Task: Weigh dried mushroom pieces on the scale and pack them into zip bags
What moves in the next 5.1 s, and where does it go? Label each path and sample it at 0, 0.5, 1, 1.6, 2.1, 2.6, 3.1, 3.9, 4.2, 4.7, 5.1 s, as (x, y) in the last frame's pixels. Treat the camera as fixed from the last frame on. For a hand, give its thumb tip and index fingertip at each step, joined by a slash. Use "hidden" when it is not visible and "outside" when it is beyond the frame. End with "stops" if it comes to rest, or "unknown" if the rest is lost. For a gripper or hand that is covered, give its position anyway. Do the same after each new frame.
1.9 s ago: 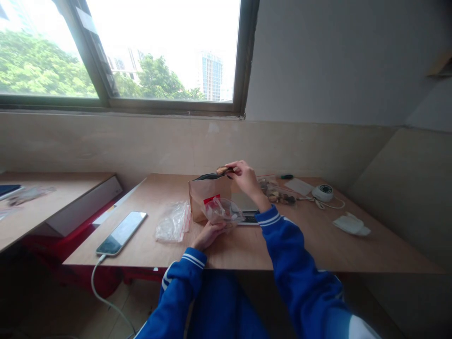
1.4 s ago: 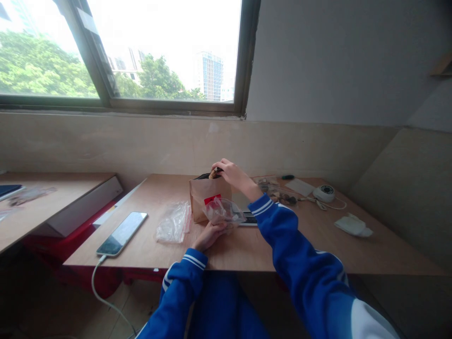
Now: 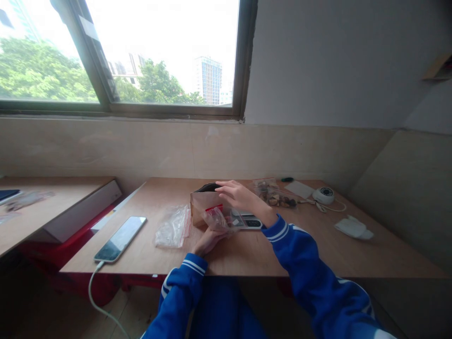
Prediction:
small dried mushroom piece: hidden hidden hidden hidden (232, 207) (209, 176) hidden hidden hidden hidden hidden
left hand: (226, 232)/(229, 218) (228, 233)/(229, 220) (230, 235)/(230, 222) (229, 234)/(230, 220) (229, 233)/(231, 218) (228, 234)/(232, 218) (229, 233)/(232, 218) (228, 229)/(229, 222) (226, 227)/(226, 225) stops
right hand: (222, 195)/(215, 193) (231, 224)/(220, 221) unknown

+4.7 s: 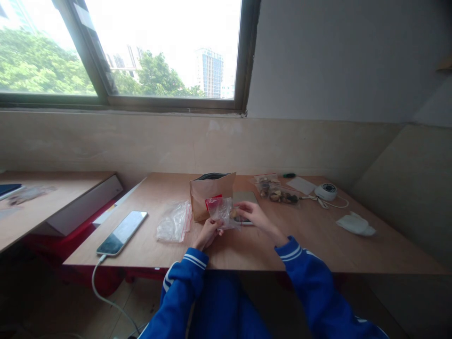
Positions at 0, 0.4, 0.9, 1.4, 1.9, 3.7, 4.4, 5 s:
clear zip bag: (222, 213) (224, 212) (225, 212) (237, 217) (227, 225) (173, 220) stops
clear zip bag for mushroom pieces: (285, 197) (285, 197) (285, 197) (285, 197) (285, 197) (275, 195) (288, 230) (278, 239)
left hand: (224, 221)/(225, 222) (224, 220)/(225, 223) (225, 219)/(227, 220) (228, 229)/(229, 227) (210, 214)/(214, 224) (163, 215)/(156, 210) (180, 222)/(180, 212) (183, 230)/(180, 221)
right hand: (236, 210)/(233, 207) (230, 170)/(223, 167) (227, 180)/(221, 175) (246, 194)/(244, 198) (242, 199)/(234, 208) (282, 200)/(279, 199) (296, 220)/(292, 220) (286, 227)/(280, 225)

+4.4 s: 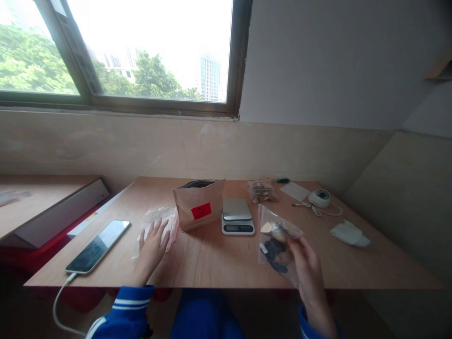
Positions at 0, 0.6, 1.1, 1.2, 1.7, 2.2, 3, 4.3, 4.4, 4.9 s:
clear zip bag for mushroom pieces: (278, 246) (267, 257) (238, 271) (228, 276) (210, 251) (206, 245) (227, 230) (208, 226) stops
pale dried mushroom piece: hidden hidden hidden hidden hidden hidden hidden (217, 220) (217, 218) (208, 175)
left hand: (165, 233)/(166, 222) (165, 244)/(163, 232) (229, 277)/(224, 278) (228, 272)/(221, 274) (227, 268)/(227, 258) (222, 251)/(223, 257) (215, 249)/(218, 250) (215, 232)/(216, 230) stops
right hand: (287, 235)/(283, 233) (275, 243)/(270, 239) (243, 250)/(245, 242) (238, 251)/(244, 241) (226, 259)/(224, 257) (222, 255)/(220, 256) (243, 213)/(242, 215) (219, 221)/(214, 215) (220, 219)/(216, 213) (211, 178)/(212, 174)

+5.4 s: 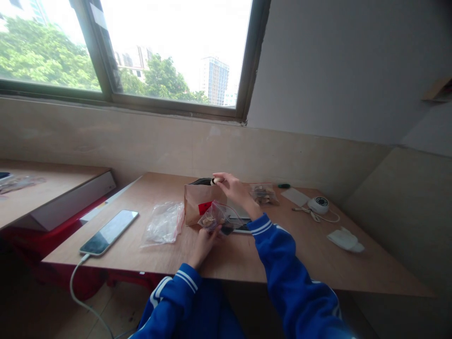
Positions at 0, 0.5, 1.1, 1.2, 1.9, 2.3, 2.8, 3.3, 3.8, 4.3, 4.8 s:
small dried mushroom piece: hidden hidden hidden hidden hidden (226, 207) (210, 179) (214, 176) hidden hidden hidden
right hand: (217, 181)/(213, 176) (218, 185)/(217, 185) (224, 190)/(217, 188) (230, 197)/(223, 199) (214, 226)/(217, 220) (225, 209)/(227, 206) (212, 178)/(207, 176) (216, 178)/(211, 178) (229, 204)/(224, 207) (223, 230)/(215, 220) (226, 213)/(221, 206)

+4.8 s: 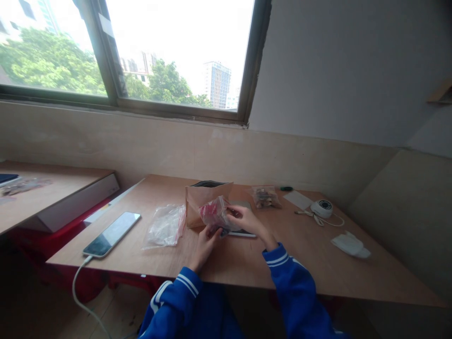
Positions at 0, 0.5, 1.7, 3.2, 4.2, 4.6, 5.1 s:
clear zip bag for mushroom pieces: (218, 215) (218, 213) (220, 220) (218, 218) (220, 223) (233, 234) (189, 245)
brown dried mushroom pieces: (232, 212) (221, 177) hidden hidden hidden hidden hidden
left hand: (221, 229)/(221, 224) (220, 229)/(220, 226) (220, 230)/(219, 224) (216, 228)/(215, 225) (214, 231)/(214, 223) (214, 239)/(218, 236) (182, 221)/(184, 228)
right hand: (228, 216)/(223, 209) (221, 182)/(216, 173) (224, 229)/(220, 225) (230, 181)/(229, 177) (228, 220)/(232, 209) (239, 223)/(236, 223) (238, 228)/(232, 228)

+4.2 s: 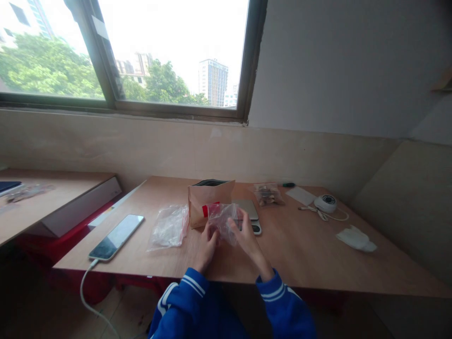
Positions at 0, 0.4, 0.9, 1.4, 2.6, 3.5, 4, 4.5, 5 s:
clear zip bag for mushroom pieces: (224, 222) (237, 233) (193, 245) (172, 224) stops
clear zip bag for mushroom pieces: (269, 195) (269, 195) (269, 195) (268, 193) (235, 261) (255, 249) (238, 233) (228, 223) (229, 225)
left hand: (219, 231)/(218, 223) (219, 238)/(222, 235) (186, 222)/(188, 229) (169, 209)/(157, 201) (237, 255)/(233, 265) (240, 261)/(240, 276) (241, 248)/(235, 230) (233, 237)/(230, 230) (232, 237)/(230, 233)
right hand: (232, 219)/(236, 208) (243, 222)/(240, 222) (243, 226)/(236, 226) (265, 204)/(264, 204) (240, 245)/(238, 243) (269, 238)/(267, 240) (251, 218)/(249, 216) (231, 227)/(223, 217) (230, 232)/(222, 225)

